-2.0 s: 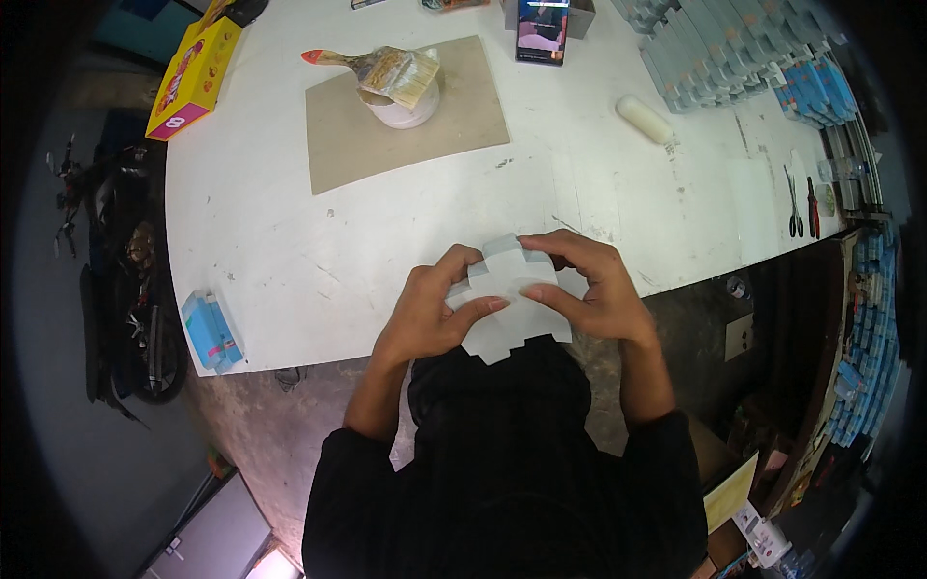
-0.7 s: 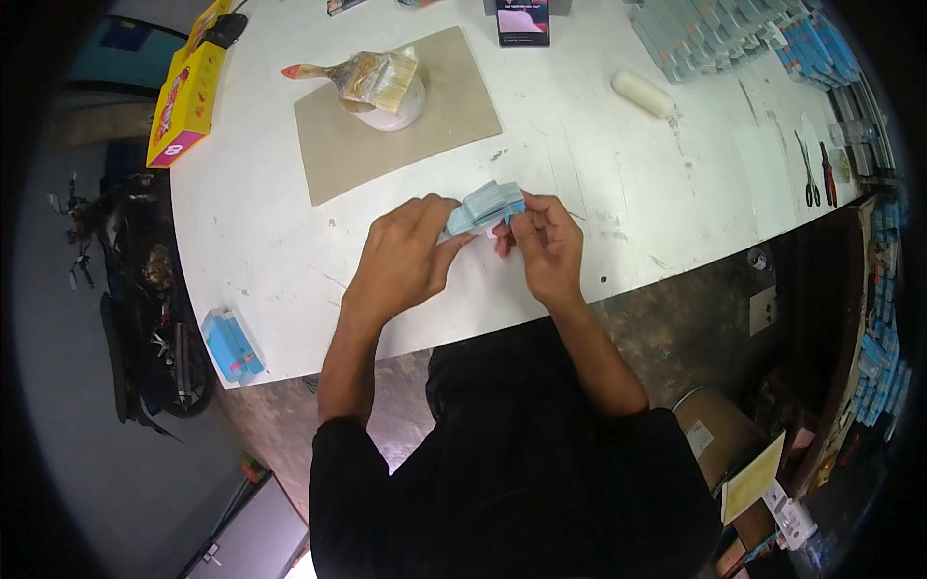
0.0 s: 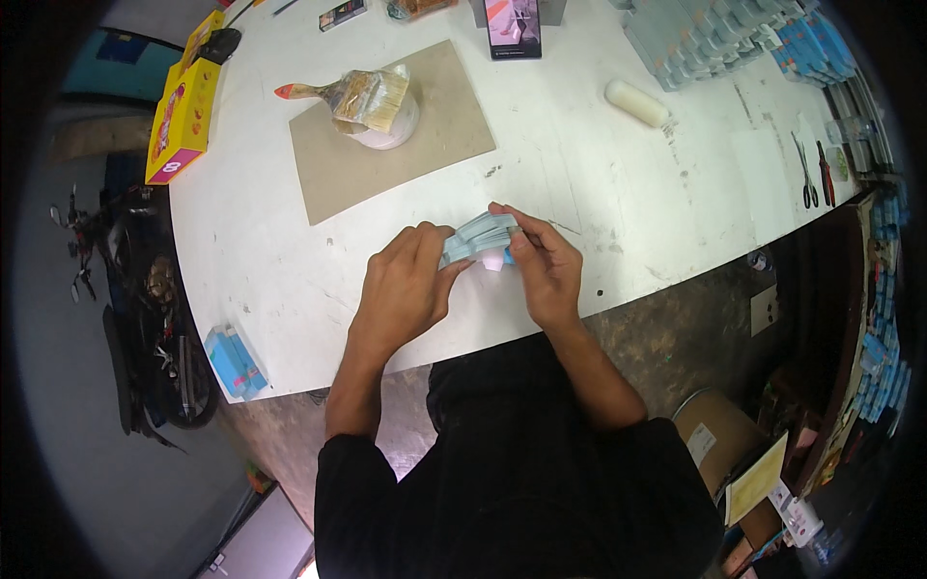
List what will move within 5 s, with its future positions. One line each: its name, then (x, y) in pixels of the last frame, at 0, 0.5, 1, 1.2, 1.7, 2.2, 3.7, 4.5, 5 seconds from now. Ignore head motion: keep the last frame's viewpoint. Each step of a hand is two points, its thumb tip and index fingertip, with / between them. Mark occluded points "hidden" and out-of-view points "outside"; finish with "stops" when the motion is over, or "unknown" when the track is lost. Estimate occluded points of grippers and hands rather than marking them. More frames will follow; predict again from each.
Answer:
stack of blue and white flat carton blanks: (478, 240) (459, 249) (468, 273) (463, 259) (476, 275) (479, 284) (471, 281) (516, 265) (497, 255)
left hand: (464, 263)/(448, 235) (463, 263)/(407, 218) (477, 276)/(438, 269) (468, 270)/(435, 264) (476, 268)/(464, 259) (480, 275)/(464, 267) (468, 293)/(443, 273) (471, 288)/(475, 247) (469, 280)/(409, 231)
right hand: (515, 234)/(502, 210) (505, 254)/(502, 223) (537, 243)/(505, 219) (511, 264)/(522, 220) (515, 272)/(518, 240) (523, 278)/(519, 251) (514, 301)/(520, 236) (551, 274)/(551, 207) (534, 256)/(538, 201)

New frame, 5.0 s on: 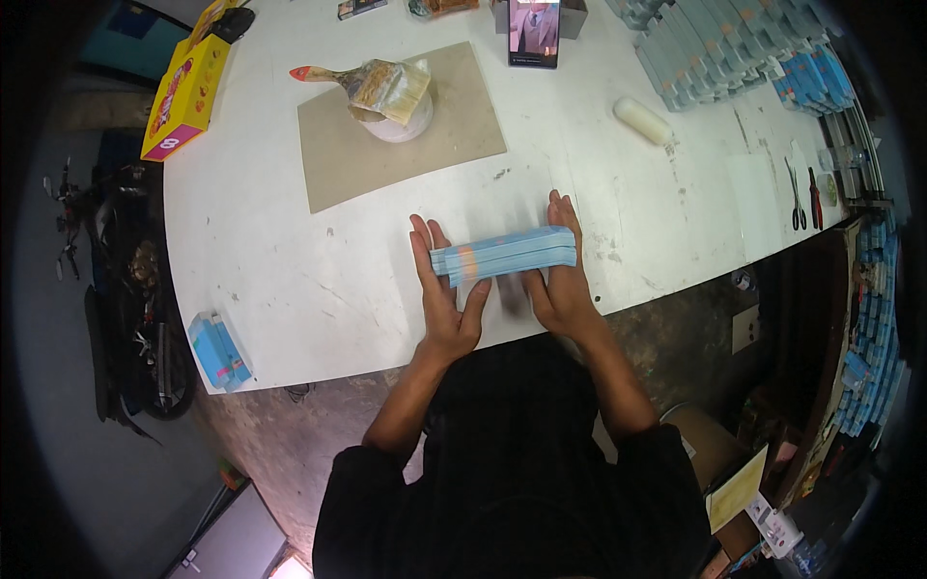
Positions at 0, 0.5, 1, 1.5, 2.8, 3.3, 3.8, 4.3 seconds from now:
stack of blue and white flat carton blanks: (503, 256) (513, 278) (529, 283) (518, 276) (546, 275) (528, 269) (506, 271) (512, 268)
left hand: (472, 280)/(417, 226) (467, 294)/(428, 255) (466, 285)/(456, 251) (475, 281)/(456, 227) (517, 314)/(496, 266) (491, 289)/(477, 260) (461, 278)/(426, 242) (468, 271)/(457, 245)
right hand: (537, 261)/(547, 207) (550, 270)/(552, 226) (571, 281)/(559, 260) (561, 273)/(560, 240) (557, 303)/(564, 283) (564, 289)/(584, 229) (540, 275)/(564, 233) (555, 262)/(555, 228)

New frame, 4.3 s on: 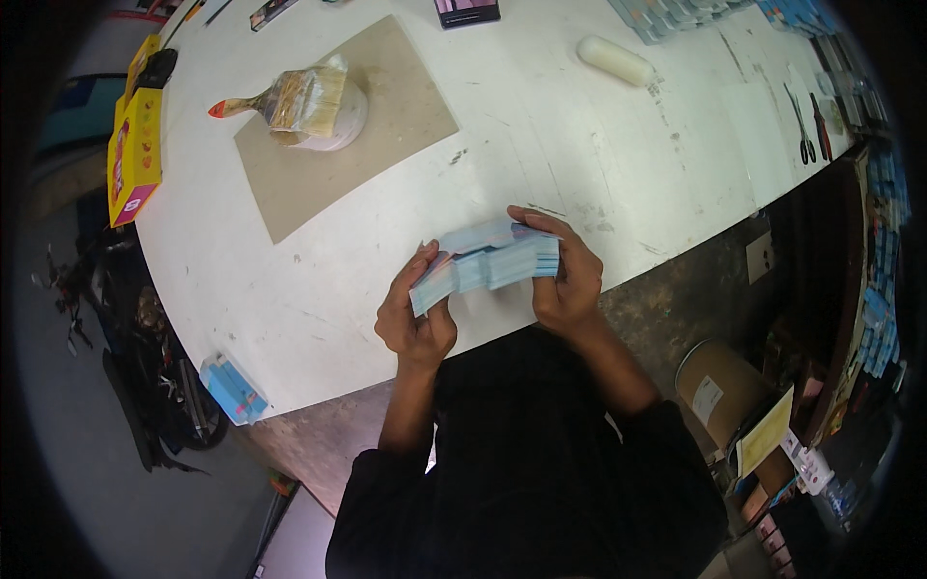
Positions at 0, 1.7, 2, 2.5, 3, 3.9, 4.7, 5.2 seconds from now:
stack of blue and white flat carton blanks: (485, 265) (472, 261) (468, 263) (479, 235) (516, 232) (649, 223) (699, 177) (690, 181)
left hand: (439, 275)/(419, 253) (470, 280)/(477, 244) (471, 282)/(475, 252) (456, 252)/(441, 222) (501, 245)/(482, 221) (618, 235)/(594, 200) (719, 240)/(723, 158) (709, 243)/(712, 159)
right hand: (534, 248)/(526, 210) (516, 238)/(502, 218) (518, 238)/(502, 222) (521, 246)/(531, 188) (563, 241)/(573, 214) (692, 243)/(689, 219) (721, 200)/(719, 190) (717, 189)/(722, 188)

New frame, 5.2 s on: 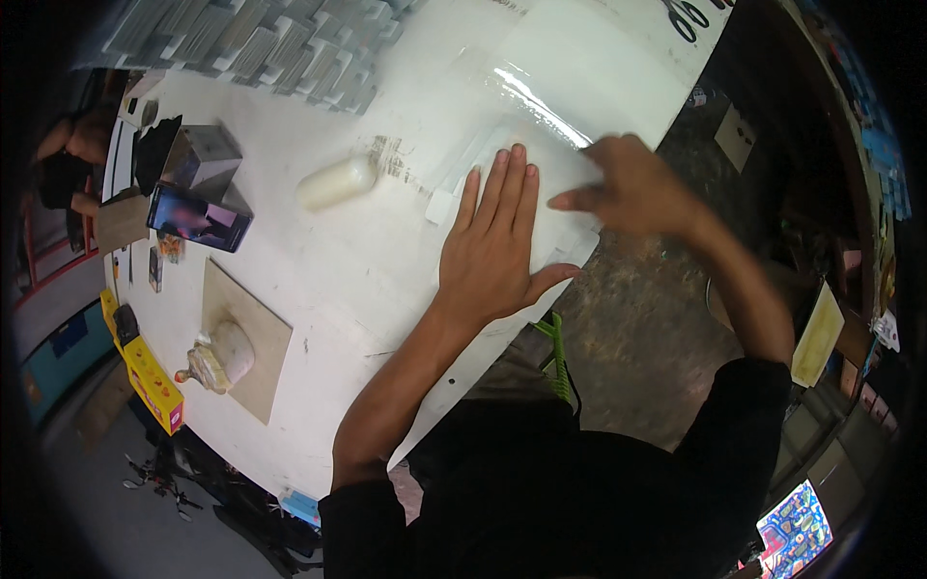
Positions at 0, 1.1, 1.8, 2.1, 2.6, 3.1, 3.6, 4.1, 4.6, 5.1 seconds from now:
stack of blue and white flat carton blanks: (514, 214) (500, 231) (508, 222) (508, 225) (512, 219) (541, 170) (541, 169) (531, 192) (556, 169) (556, 148)
cream-white wax cylinder: (338, 182) (338, 182) (338, 182) (338, 182) (338, 182) (338, 182) (338, 182) (338, 182) (452, 180) (311, 199)
left hand: (577, 270)/(526, 167) (568, 282)/(508, 187) unknown
right hand: (553, 201)/(578, 173) (564, 183)/(577, 171) (580, 166)/(583, 161) (570, 158)/(587, 151) (554, 143)/(566, 131) (594, 96)/(609, 86) (601, 88)/(620, 79) (454, 123)/(471, 88) (465, 152)/(481, 141) (369, 233)/(354, 162)

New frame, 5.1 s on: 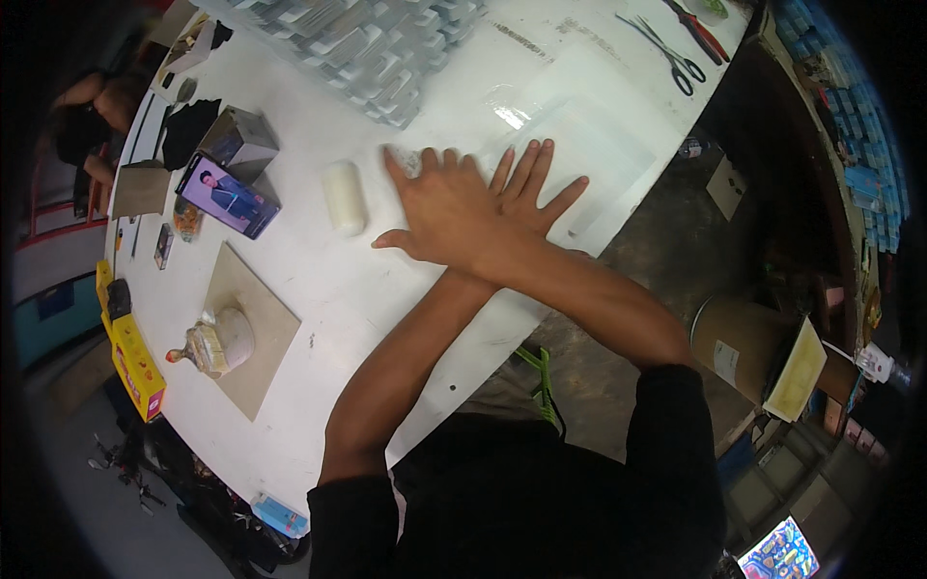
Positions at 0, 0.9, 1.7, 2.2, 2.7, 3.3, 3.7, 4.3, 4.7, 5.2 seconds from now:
stack of blue and white flat carton blanks: (565, 181) (560, 171) (542, 195) (551, 190) (553, 196) (550, 196) (562, 179) (563, 181) (541, 198) (545, 195)
cream-white wax cylinder: (345, 198) (300, 239) hidden hidden hidden hidden hidden hidden (611, 139) hidden
left hand: (584, 257)/(585, 179) (586, 230)/(592, 177) (584, 259)/(580, 189) (577, 266)/(568, 196) (575, 271)/(564, 201) (570, 267)/(566, 192) (567, 276)/(559, 201) (563, 274)/(556, 199) (558, 280)/(556, 208) (564, 282)/(564, 208)
right hand: (392, 238)/(389, 172) (320, 258)/(320, 224) (567, 144)/(583, 160) (561, 155)/(570, 163) (554, 170)/(561, 174) (545, 159)/(557, 167) (523, 198)/(531, 200) (513, 201)/(521, 201) (564, 132)/(576, 139) (600, 145)/(621, 139)

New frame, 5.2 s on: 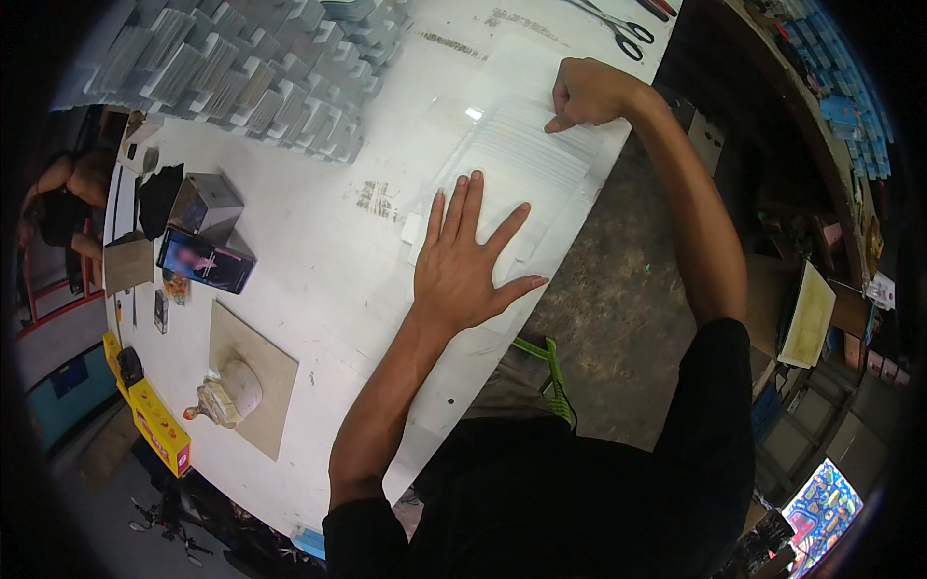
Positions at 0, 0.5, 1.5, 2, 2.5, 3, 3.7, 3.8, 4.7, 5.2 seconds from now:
stack of blue and white flat carton blanks: (507, 195) (508, 195) (510, 188) (509, 190) (504, 199) (508, 204) (498, 213) (503, 195) (509, 197) (504, 206)
cream-white wax cylinder: hidden hidden hidden hidden (600, 153) (542, 173) hidden hidden hidden hidden
left hand: (541, 281)/(528, 206) (538, 277)/(528, 201) (539, 280)/(518, 215) (507, 246)/(482, 185) (510, 241)/(477, 177) (506, 247)/(478, 181) (501, 253)/(473, 189) (499, 259)/(467, 196) (483, 272)/(454, 204) (478, 276)/(452, 214)
right hand: (556, 131)/(576, 120) (562, 128)/(583, 120) (532, 245)/(509, 227) (519, 246)/(507, 228) (541, 154)/(559, 164) (496, 171)/(518, 181) (465, 204)/(488, 213) (452, 222)/(476, 234) (455, 248)/(465, 247) (438, 293)/(446, 282)

